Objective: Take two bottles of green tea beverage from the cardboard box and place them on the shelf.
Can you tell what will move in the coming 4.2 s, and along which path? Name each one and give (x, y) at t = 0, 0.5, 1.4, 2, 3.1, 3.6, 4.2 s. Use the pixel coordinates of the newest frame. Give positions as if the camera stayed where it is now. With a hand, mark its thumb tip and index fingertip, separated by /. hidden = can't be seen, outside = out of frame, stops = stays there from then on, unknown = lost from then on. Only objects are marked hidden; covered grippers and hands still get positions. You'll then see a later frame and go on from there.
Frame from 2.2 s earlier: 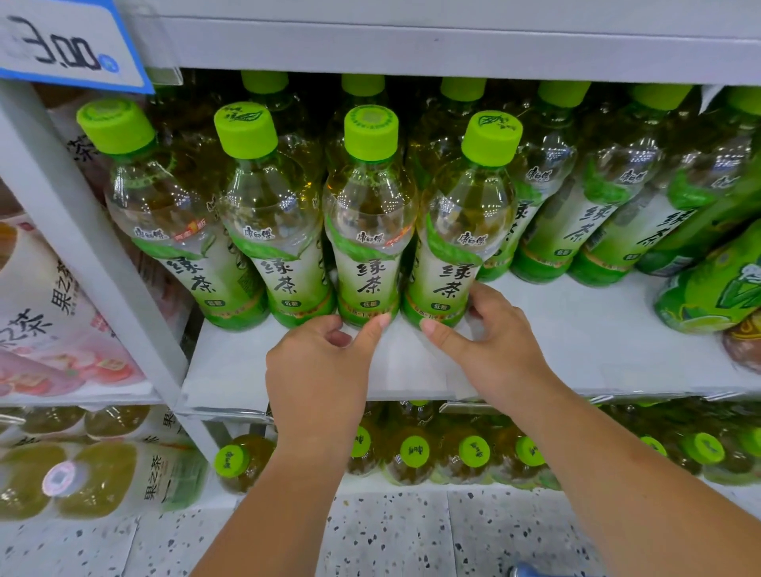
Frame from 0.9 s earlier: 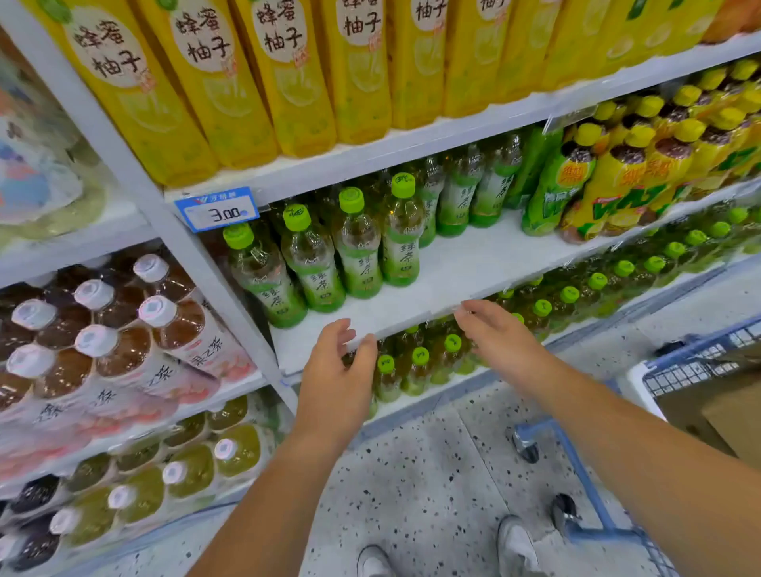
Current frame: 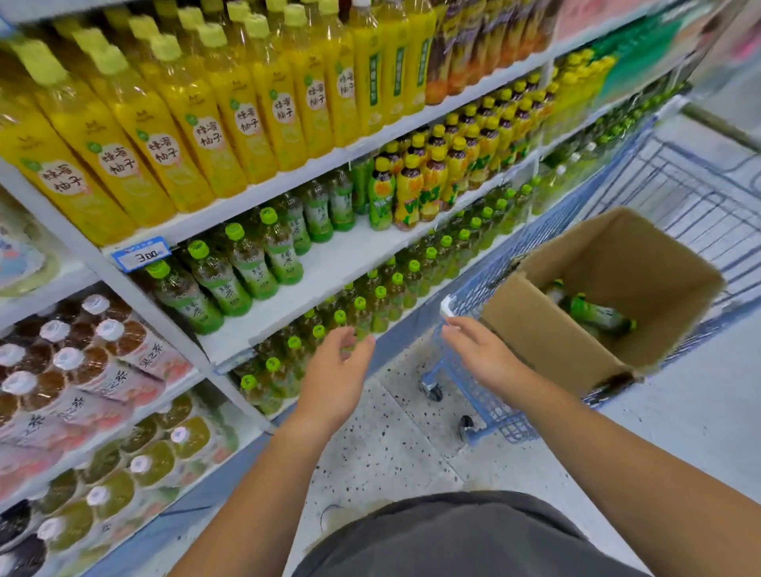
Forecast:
green tea bottle: (554, 293) (554, 293) (554, 293) (554, 293) (544, 309) (540, 313) (564, 286)
green tea bottle: (598, 315) (598, 315) (598, 315) (598, 315) (593, 320) (583, 321) (602, 303)
left hand: (369, 331)/(356, 322) (556, 312)/(532, 305) (592, 270)/(580, 281) (562, 309)/(543, 303) (552, 319)/(535, 314) (549, 325)/(531, 319) (575, 297)/(557, 297)
right hand: (444, 322)/(447, 313) (608, 314)/(592, 312) (629, 304)/(617, 311) (603, 314)/(593, 325) (583, 310)/(592, 322) (571, 315)/(576, 320) (588, 297)/(590, 303)

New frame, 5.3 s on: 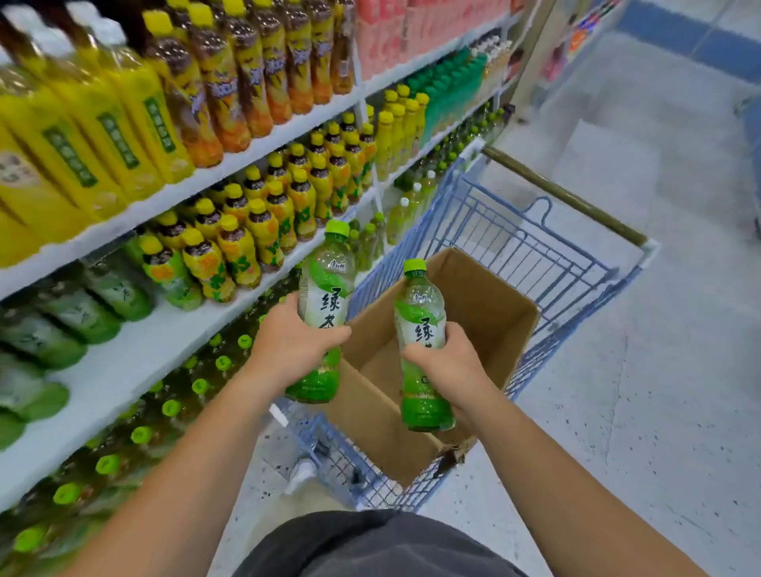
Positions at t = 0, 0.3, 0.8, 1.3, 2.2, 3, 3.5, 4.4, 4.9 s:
green tea bottle: (323, 312) (225, 409) outside outside (66, 358) (56, 355) (44, 347) (39, 346) (40, 353)
green tea bottle: (422, 347) (362, 384) (138, 416) (120, 393) (119, 325) (112, 323) (96, 313) (87, 317) (86, 325)
left hand: (348, 333)/(328, 312) (269, 415)/(236, 404) (61, 472)/(13, 466) (59, 437)/(15, 441) (108, 356)/(67, 362) (110, 376)/(83, 383) (101, 371)/(85, 391) (90, 381)/(88, 387) (89, 387)/(76, 385)
right hand: (402, 353)/(417, 335) (344, 385)/(355, 363) (131, 421)/(151, 391) (131, 397)/(145, 377) (115, 342)/(120, 316) (138, 363)/(136, 339) (121, 356)/(124, 330) (109, 360)/(128, 330) (132, 353)/(134, 336)

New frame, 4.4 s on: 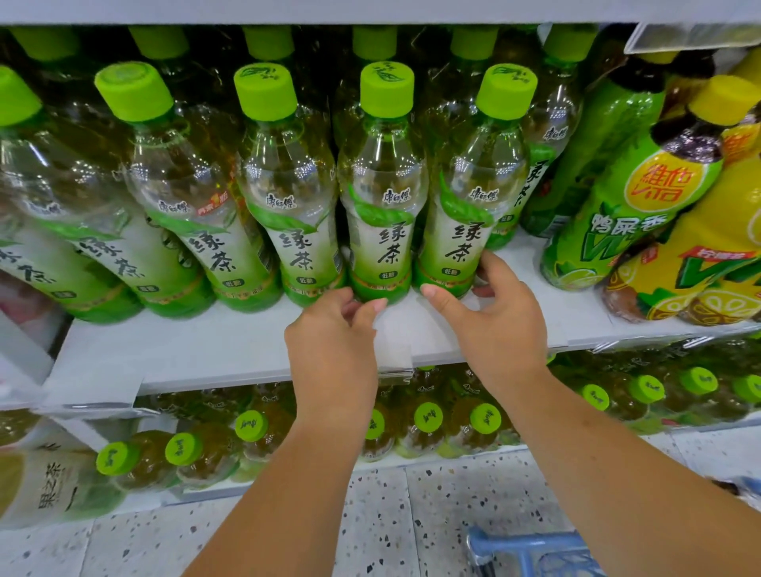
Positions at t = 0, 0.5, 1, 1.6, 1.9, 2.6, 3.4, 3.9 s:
green tea bottle: (383, 193) (387, 211) stops
green tea bottle: (472, 190) (471, 211) stops
left hand: (380, 296)/(373, 304) (381, 310)/(361, 289) (341, 501)/(347, 443) unknown
right hand: (425, 284)/(460, 256) (461, 298)/(471, 272) (508, 511)/(519, 473) unknown

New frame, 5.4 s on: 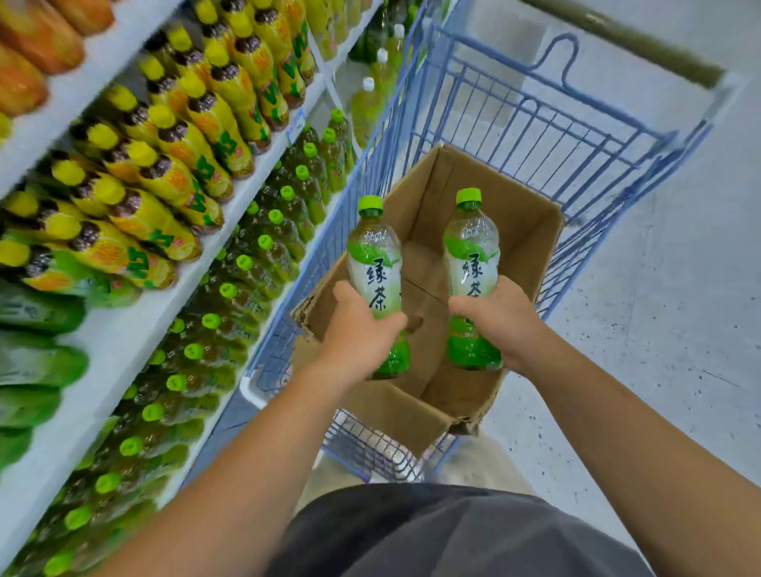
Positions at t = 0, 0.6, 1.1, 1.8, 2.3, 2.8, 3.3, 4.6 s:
green tea bottle: (378, 288) (218, 497) outside outside outside outside outside outside
green tea bottle: (472, 280) (344, 368) (90, 479) (75, 336) (65, 308) (59, 299) (51, 287) hidden
left hand: (400, 317)/(366, 297) (269, 509)/(186, 530) outside (49, 428)/(3, 442) (49, 419)/outside (51, 418)/outside (52, 417)/(0, 433) outside
right hand: (446, 309)/(455, 301) (331, 433)/(334, 402) (84, 545)/(75, 503) (64, 379)/(72, 351) (78, 358)/(78, 328) (93, 351)/(101, 328) (86, 338)/(108, 325) outside

